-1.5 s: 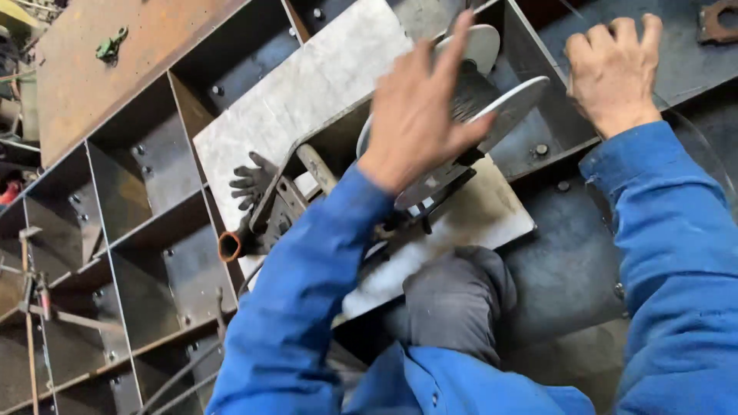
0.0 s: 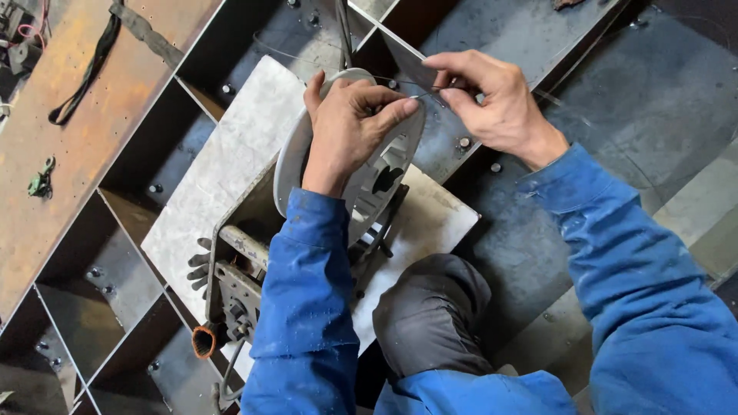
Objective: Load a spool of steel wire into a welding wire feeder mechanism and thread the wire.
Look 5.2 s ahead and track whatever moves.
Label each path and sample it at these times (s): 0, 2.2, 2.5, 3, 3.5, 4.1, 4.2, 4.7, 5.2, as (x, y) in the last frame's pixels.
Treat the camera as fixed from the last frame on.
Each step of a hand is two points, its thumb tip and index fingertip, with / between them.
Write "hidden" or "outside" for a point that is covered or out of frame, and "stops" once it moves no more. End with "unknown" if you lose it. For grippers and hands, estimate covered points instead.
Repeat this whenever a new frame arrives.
loose length of thin steel wire: (429, 95) (372, 22) (338, 48) (390, 43) (365, 32) (396, 38) (411, 25) (533, 90) (395, 39)
left hand: (411, 102)/(401, 103) (349, 70)/(351, 86) (343, 71)/(347, 87) (365, 78)/(360, 94) (362, 72)/(348, 34) (392, 90)/(403, 45) (401, 101)/(418, 59) (427, 120)/(441, 78) (401, 77)/(394, 47)
right hand: (450, 90)/(428, 65) outside (691, 18)/outside outside outside outside outside (334, 168)/(318, 139) (569, 25)/(559, 35)

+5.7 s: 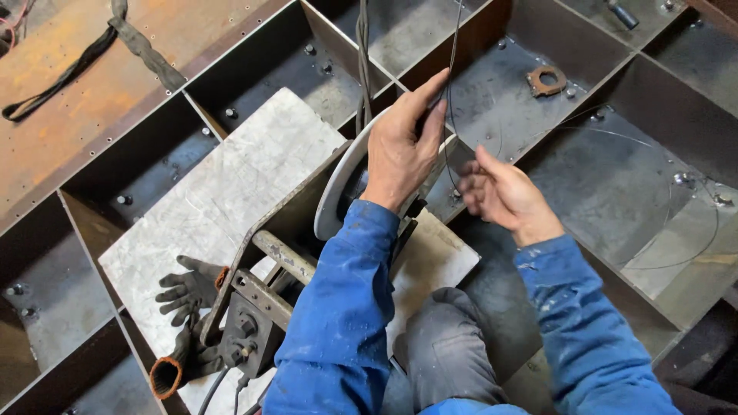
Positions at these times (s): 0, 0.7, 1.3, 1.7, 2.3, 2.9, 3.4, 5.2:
loose length of thin steel wire: (449, 92) (563, 134) (565, 135) (553, 133) (539, 128) (526, 122) (514, 122) hidden
left hand: (443, 105)/(444, 70) (419, 93)/(415, 79) (453, 117)/(452, 106) (459, 127)/(473, 113) (461, 133)/(468, 113) (445, 121)/(443, 84) (391, 228)/(320, 143) (384, 194)/(374, 203)
right hand: (489, 149)/(471, 169) (518, 141)/(503, 138) (484, 162)/(470, 155) (481, 116)/(478, 106) (492, 131)/(507, 123) (505, 120)/(523, 110) (487, 100)/(499, 91) (406, 263)/(413, 249)

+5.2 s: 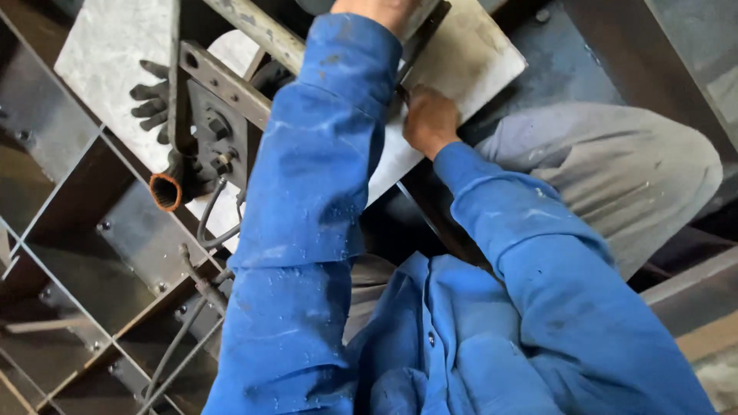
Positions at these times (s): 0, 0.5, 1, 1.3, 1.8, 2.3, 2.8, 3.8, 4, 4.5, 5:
dark metal pliers: (402, 95) (405, 124) (478, 113) (533, 115) outside outside outside outside (514, 115) (446, 101) (446, 101)
right hand: (408, 119)/(417, 102) (399, 151)/(401, 156) (483, 157)/(486, 150) (536, 197)/(535, 133) (552, 109)/(541, 33) (499, 51)/(499, 26) outside outside (509, 125)/(518, 110) (457, 71)/(452, 63) (348, 80)/(335, 68)

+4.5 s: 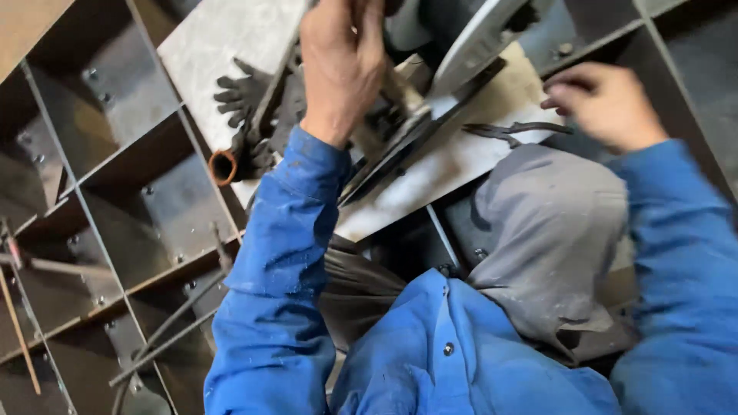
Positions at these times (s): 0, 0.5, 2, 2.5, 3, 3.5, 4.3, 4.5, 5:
loose length of thin steel wire: (730, 11) (730, 11) (730, 11) (730, 11) (730, 11) (730, 11) (730, 11) (730, 11) outside
left hand: outside/(363, 5) outside outside outside outside outside outside outside outside
right hand: (552, 98)/(547, 91) (471, 82)/(459, 69) (440, 14)/outside (438, 20)/outside (436, 15)/outside outside outside (696, 4)/outside outside

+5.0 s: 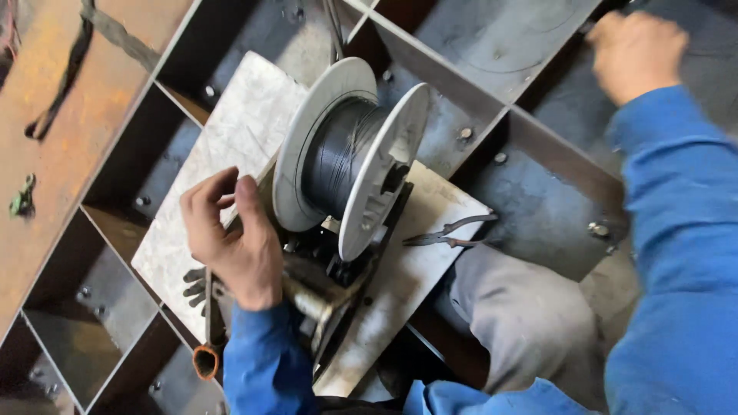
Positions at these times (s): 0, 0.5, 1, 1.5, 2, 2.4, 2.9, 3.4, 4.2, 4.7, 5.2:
loose length of thin steel wire: (577, 40) hidden outside outside outside outside outside outside outside (358, 412) outside
left hand: (246, 178)/(231, 173) outside/(223, 413) outside outside outside outside outside (317, 399)/(315, 389) outside outside outside
right hand: (605, 41)/(610, 44) (723, 327)/(705, 315) unknown

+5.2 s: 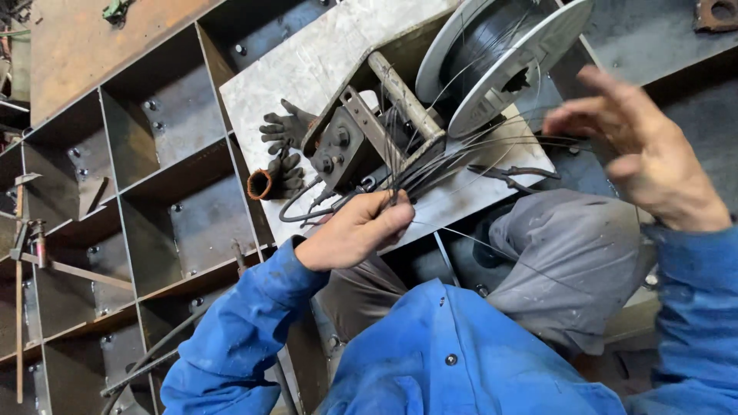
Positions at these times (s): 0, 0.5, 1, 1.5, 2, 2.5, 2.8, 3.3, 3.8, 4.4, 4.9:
loose length of thin steel wire: (432, 161) (463, 194) (461, 174) (493, 228) (497, 246) (504, 226) (521, 207) (499, 206) (539, 192) (495, 169) (284, 96)
left hand: (409, 212)/(400, 229) (445, 246)/(419, 265) (471, 269)/(469, 210) (510, 273)/(513, 284) (513, 293)/(500, 287) (517, 251)/(503, 220) (503, 227)/(528, 240) (498, 211)/(501, 220) (525, 251)/(509, 212) (490, 202)/(494, 210) (313, 120)/(348, 128)
right hand: (606, 177)/(585, 73) (505, 203)/(512, 132) (475, 190)/(500, 128) (522, 244)/(492, 180) (486, 192)/(477, 202) (574, 154)/(547, 178) (602, 126)/(568, 159) (469, 150)/(480, 147) (641, 90)/(619, 120) (513, 127)/(521, 92) (470, 216)/(469, 204)

